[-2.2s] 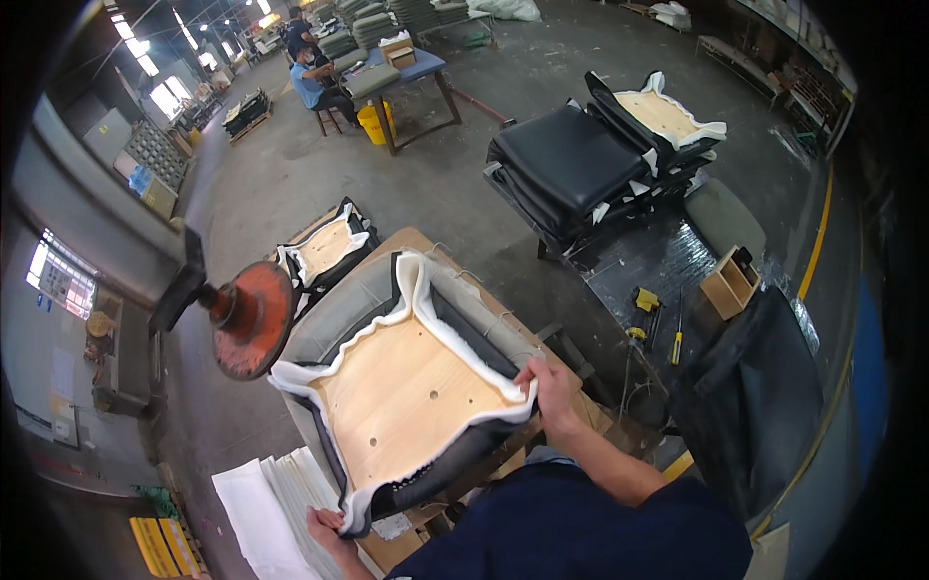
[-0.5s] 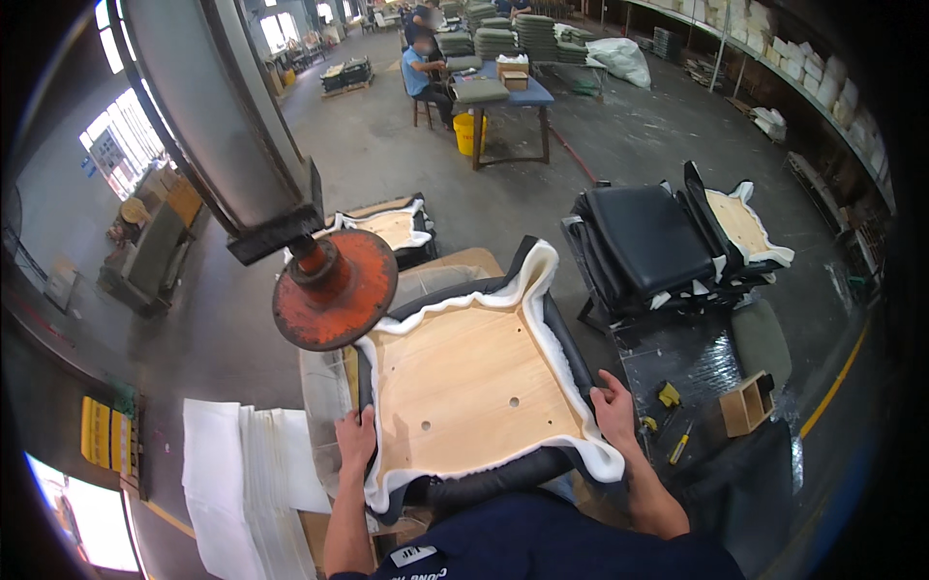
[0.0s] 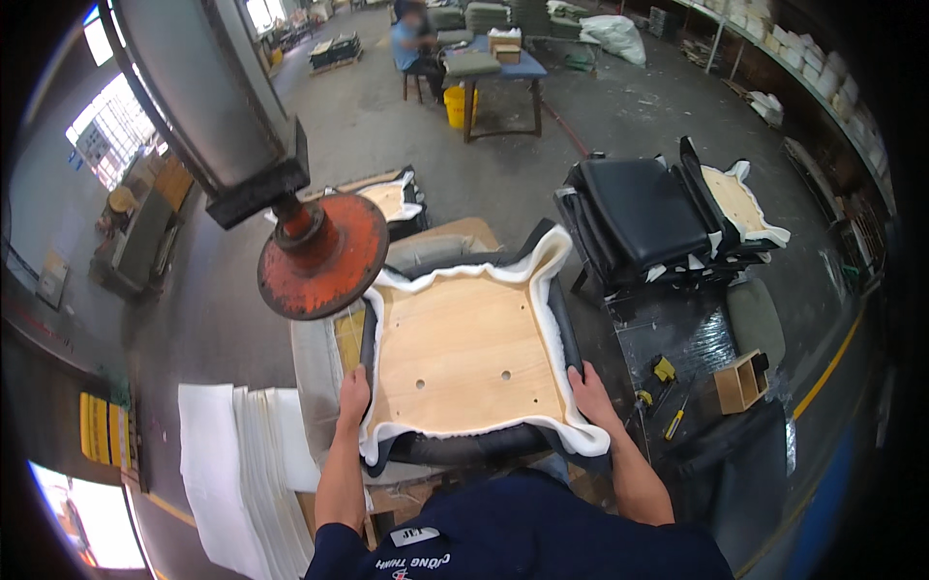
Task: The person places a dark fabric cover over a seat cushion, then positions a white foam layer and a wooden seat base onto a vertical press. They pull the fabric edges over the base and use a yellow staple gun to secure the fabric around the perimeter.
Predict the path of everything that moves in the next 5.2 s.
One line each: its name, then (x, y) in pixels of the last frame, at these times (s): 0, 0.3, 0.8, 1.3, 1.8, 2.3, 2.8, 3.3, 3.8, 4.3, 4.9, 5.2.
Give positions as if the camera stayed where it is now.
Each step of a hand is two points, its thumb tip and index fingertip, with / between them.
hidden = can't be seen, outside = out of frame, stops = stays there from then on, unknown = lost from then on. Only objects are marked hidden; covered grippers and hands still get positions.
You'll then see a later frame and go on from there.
black upholstered seat with wooden base and white foam edges: (464, 355) (469, 352) (511, 351) (662, 183) (668, 201) stops
dark fabric cover: (733, 471) (733, 471) (733, 471) (733, 471) (733, 471) (733, 471) (733, 471) (733, 471) (734, 500) (763, 473) (653, 470) (616, 464)
left hand: (358, 366)/(360, 374) (364, 357)/(364, 367) (368, 351)/(372, 362) (688, 97)/(671, 70) (506, 407)/(502, 403) (503, 408)/(496, 392) (507, 402)/(496, 374) (486, 388)/(463, 361) (482, 389)/(463, 359) (510, 398)/(488, 373) (558, 443)/(572, 447) (482, 499)/(500, 500)
right hand: (573, 368)/(577, 366) (574, 366)/(576, 365) (587, 398)/(583, 395) (693, 301)/(688, 297) (667, 258)/(661, 272) (648, 324)/(642, 328) (634, 509)/(628, 512) (732, 497)/(727, 493) (718, 490)/(727, 477) (777, 474)/(777, 457) (789, 523)/(774, 515) (736, 424)/(732, 409)

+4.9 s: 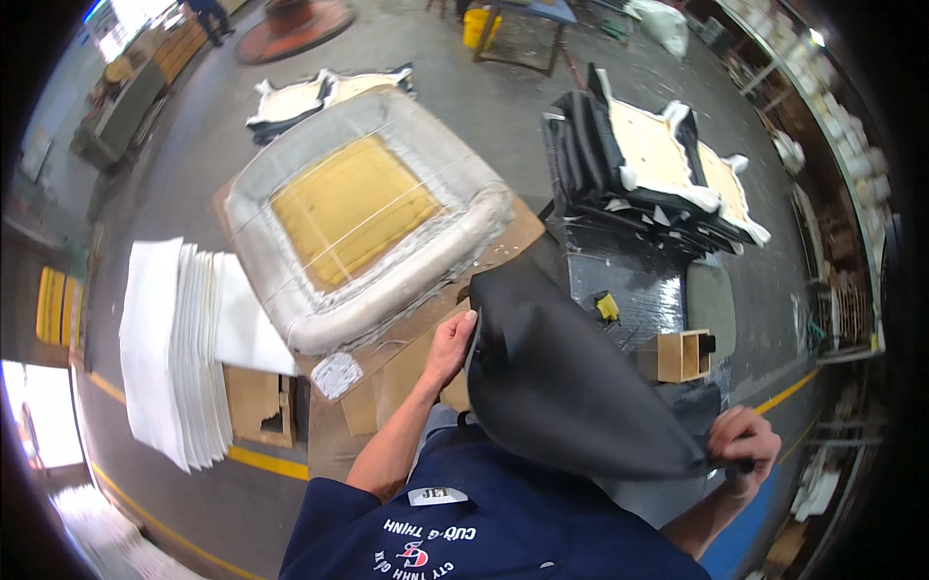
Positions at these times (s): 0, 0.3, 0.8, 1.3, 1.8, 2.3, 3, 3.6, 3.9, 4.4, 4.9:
dark fabric cover: (573, 384) (535, 373) (436, 342) (387, 301) (363, 245) (365, 247) (324, 115) (333, 153) (355, 205) (365, 232) (367, 226)
left hand: (471, 313)/(487, 326) (381, 365)/(401, 373) (295, 401)/(314, 397) (171, 335)/(181, 327) (233, 297)/(229, 301) (247, 340)/(262, 351) (161, 75)/(173, 76) (181, 164)/(190, 177) (212, 249)/(221, 266) (235, 301)/(241, 314) (237, 279)/(243, 293)
right hand: (742, 469)/(721, 453) (675, 349)/(672, 327) (569, 276)/(569, 266) (549, 169)/(542, 158) (522, 193)/(529, 174) (506, 299)/(511, 294) (491, 6)/(490, 14) (475, 86)/(475, 94) (497, 184)/(495, 191) (517, 239)/(524, 239) (503, 205)/(507, 206)

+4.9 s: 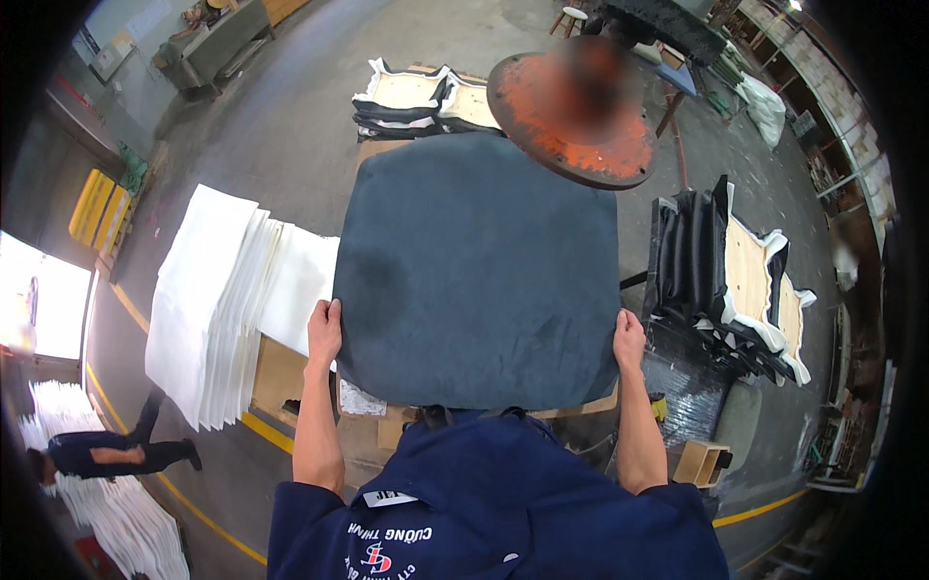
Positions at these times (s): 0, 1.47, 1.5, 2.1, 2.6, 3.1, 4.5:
left hand: (335, 300)/(335, 314) (335, 291)/(335, 300) stops
right hand: (623, 313)/(623, 310) (621, 304)/(619, 301) (621, 304)/(619, 301) (617, 304)/(606, 301) (619, 307)/(607, 304) (617, 314)/(605, 311) (617, 309)/(605, 312)

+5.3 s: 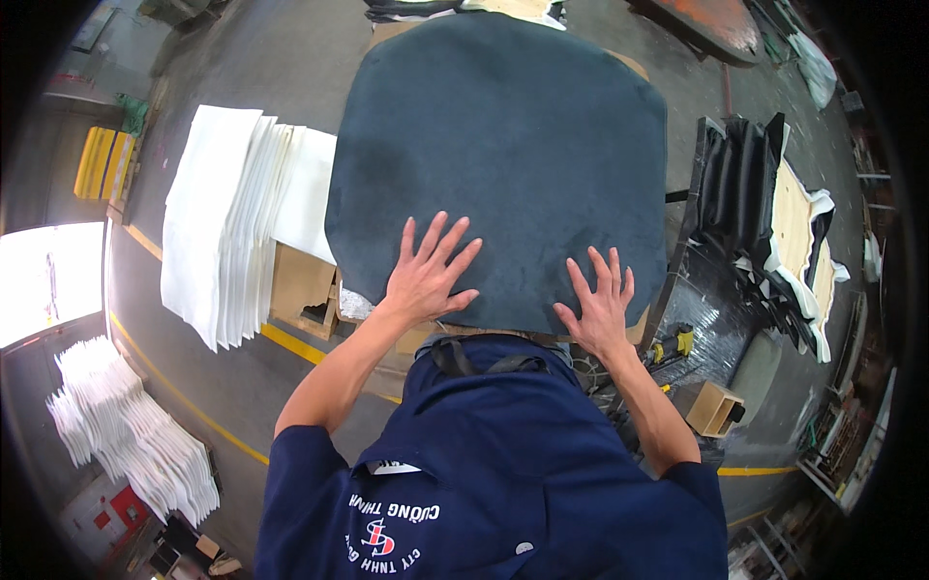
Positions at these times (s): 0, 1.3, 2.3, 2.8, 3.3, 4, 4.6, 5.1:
dark fabric cover: (498, 174) (510, 177) (506, 174) (505, 168) (469, 160) stops
left hand: (473, 291)/(477, 242) (436, 252)/(425, 212) (402, 234)/(379, 200) (398, 232)/(379, 196) (334, 337)/(320, 315) (311, 422)/(314, 414) (229, 415)/(228, 408) (91, 448)/(81, 434)
right hand: (561, 305)/(572, 264) (578, 285)/(597, 249) (604, 274)/(626, 247) (607, 276)/(629, 248) (531, 308)/(540, 258) outside (124, 494)/(129, 493) (259, 322)/(259, 315)

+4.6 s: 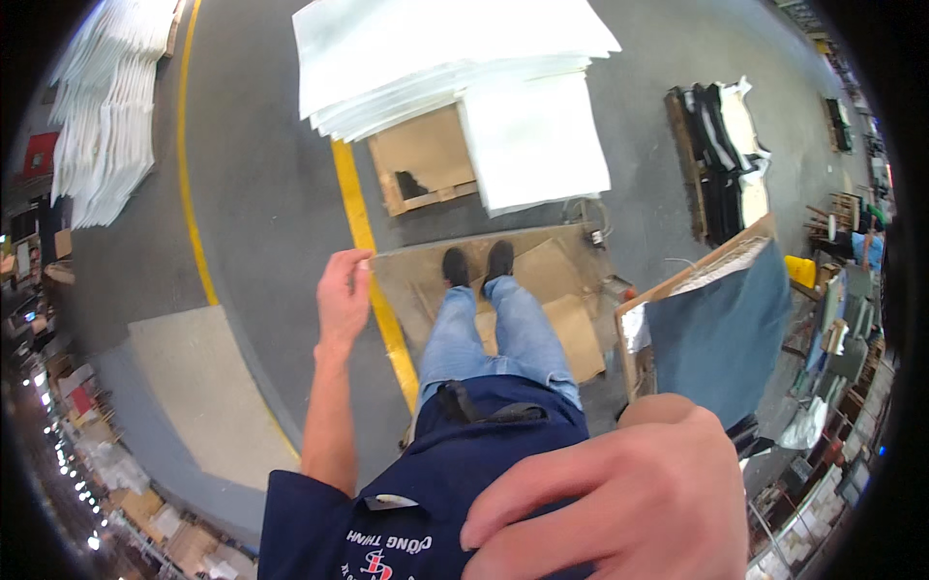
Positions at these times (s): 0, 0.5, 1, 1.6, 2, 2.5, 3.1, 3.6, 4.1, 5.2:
wooden seat base with white foam layer: (534, 142) (534, 142) (534, 142) (534, 142) (534, 142) (534, 142) (534, 142) (528, 167) (521, 160) (326, 250)
left hand: (368, 269)/(372, 258) (744, 568)/(813, 517) (779, 579)/(811, 528) (750, 572)/outside (676, 578)/outside (480, 550)/(543, 530) (402, 234)/(405, 219) (411, 271)/(405, 270) (417, 268)/(409, 270) (327, 244)/(346, 210)
right hand: outside (517, 227)/(509, 211) (530, 259)/(524, 247) (530, 269)/(521, 259) (529, 270)/(521, 261) (508, 281)/(502, 273) (503, 253)/(501, 249) (538, 211)/(534, 209) (532, 184)/(527, 184) (546, 250)/(519, 214)

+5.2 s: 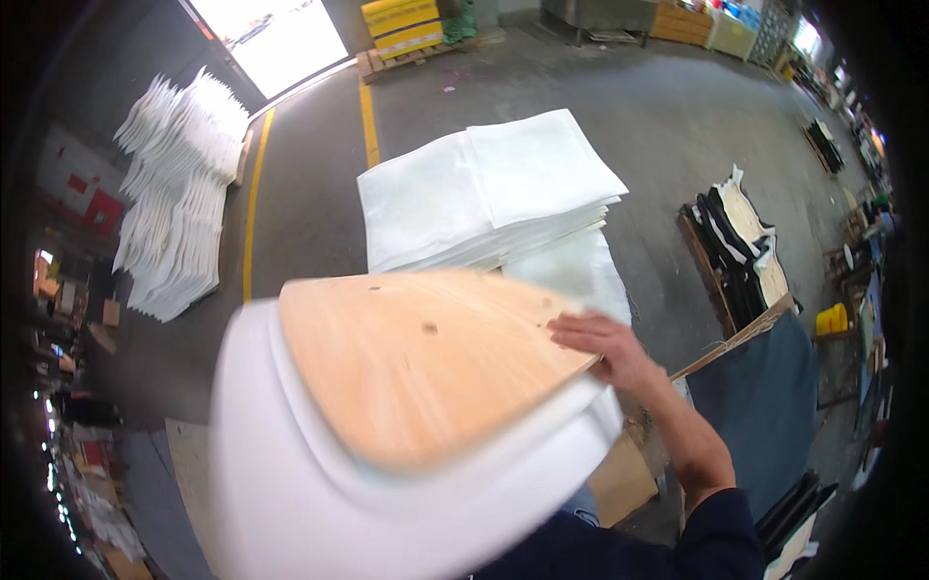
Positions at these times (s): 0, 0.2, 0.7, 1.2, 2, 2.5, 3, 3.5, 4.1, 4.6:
wooden seat base with white foam layer: (421, 370) (458, 367) (537, 305) (717, 270) (794, 423) (797, 423) (805, 414) (808, 413) (799, 417) (781, 447)
left hand: (410, 374)/(423, 351) (415, 412)/(445, 403) (464, 424)/(489, 411) (618, 316)/(624, 306) (775, 305)/(770, 317) (777, 332)/(774, 333) (780, 342)/(773, 329) (785, 340)/(778, 328) (771, 345)/(768, 327) (709, 360)/(699, 349)
right hand: (579, 363)/(557, 338) (617, 329)/(613, 292) (691, 405)/(670, 383) (826, 434)/(830, 410) (798, 480)/(800, 470) (795, 471)/(796, 468) (783, 486)/(784, 485) (781, 489)/(780, 489) (778, 485)/(777, 486) (739, 540)/(734, 539)

